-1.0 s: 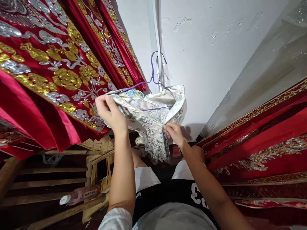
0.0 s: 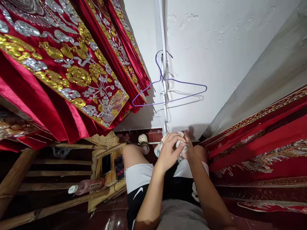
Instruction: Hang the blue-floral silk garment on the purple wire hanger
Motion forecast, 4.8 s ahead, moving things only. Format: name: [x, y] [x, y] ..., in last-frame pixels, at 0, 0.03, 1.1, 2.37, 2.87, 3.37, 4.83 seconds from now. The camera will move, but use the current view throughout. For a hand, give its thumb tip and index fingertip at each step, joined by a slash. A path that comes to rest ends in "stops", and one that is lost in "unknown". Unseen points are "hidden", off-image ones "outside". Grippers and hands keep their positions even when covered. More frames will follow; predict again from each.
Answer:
white blue-floral silk garment: [177, 145] [177, 145] [160, 136] hidden [165, 123] [152, 156] [161, 126]
purple wire hanger: [166, 89] [166, 89] [166, 89] [166, 89] [166, 89] [134, 125] [168, 91]
left hand: [185, 143]/[186, 141] [183, 142]/[184, 138] [144, 134]/[137, 134] unknown
right hand: [181, 131]/[169, 137] [180, 131]/[168, 138] [179, 113]/[179, 116] unknown

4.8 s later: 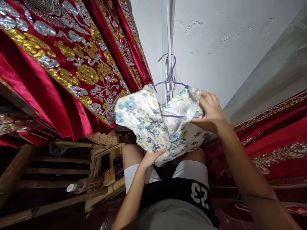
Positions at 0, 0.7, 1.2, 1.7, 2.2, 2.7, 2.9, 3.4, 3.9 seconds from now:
white blue-floral silk garment: [163, 127] [166, 124] [167, 123] [176, 118] [172, 120] [168, 118] [163, 116] [172, 133] [172, 153]
right hand: [185, 116]/[190, 97] [173, 142]/[179, 149] [183, 143]/[186, 150] [177, 135]/[178, 142] [177, 99]/[177, 104] [173, 112]/[174, 117] [175, 123]/[176, 128] [189, 142]/[191, 150] [174, 129]/[163, 140]

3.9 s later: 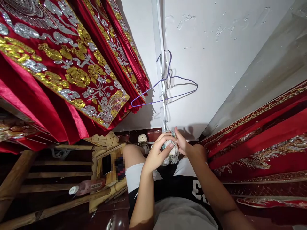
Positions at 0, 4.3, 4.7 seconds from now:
white blue-floral silk garment: [170, 151] [159, 119] [161, 127]
right hand: [172, 128]/[162, 139] [191, 144]/[182, 144] [179, 140]/[181, 142]

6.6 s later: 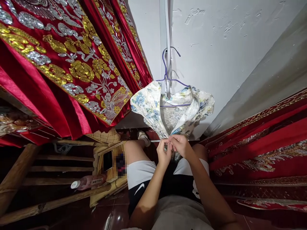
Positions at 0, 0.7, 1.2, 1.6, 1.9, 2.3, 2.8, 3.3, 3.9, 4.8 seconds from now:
white blue-floral silk garment: [172, 114] [174, 115] [169, 117] [164, 115] [165, 112] [179, 124] [180, 146] [176, 138] [165, 128] [170, 122]
left hand: [170, 143]/[171, 144] [172, 115]/[172, 109] [172, 100]/[168, 105] [139, 87]/[142, 90] [117, 105]/[120, 104] [152, 127]/[154, 127] [182, 146]/[183, 131] [165, 148]/[161, 149] [144, 124]/[141, 129] unknown
right hand: [168, 137]/[168, 143] [174, 97]/[174, 107] [171, 100]/[172, 109] [167, 114]/[169, 120] [170, 129]/[172, 136] [181, 138]/[185, 147] [181, 126]/[173, 136] [177, 127]/[183, 128] [189, 104]/[189, 107] [208, 101]/[211, 105]

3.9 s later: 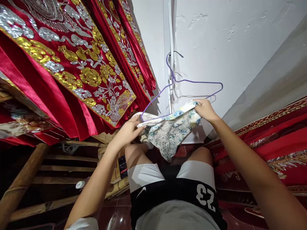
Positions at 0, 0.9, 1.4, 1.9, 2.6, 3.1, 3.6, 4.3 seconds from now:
white blue-floral silk garment: [169, 131] [174, 125] [176, 121] [179, 117] [133, 171] [135, 171] [164, 115] [172, 120]
purple wire hanger: [178, 93] [178, 93] [178, 93] [178, 93] [138, 131] [151, 134] [187, 85] [176, 89]
right hand: [192, 107]/[193, 110] [212, 105]/[215, 108] unknown

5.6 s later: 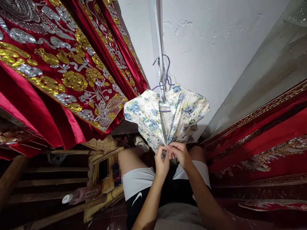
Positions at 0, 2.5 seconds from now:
white blue-floral silk garment: [167, 118] [165, 159]
left hand: [169, 150]/[169, 153] [166, 139]/[168, 132]

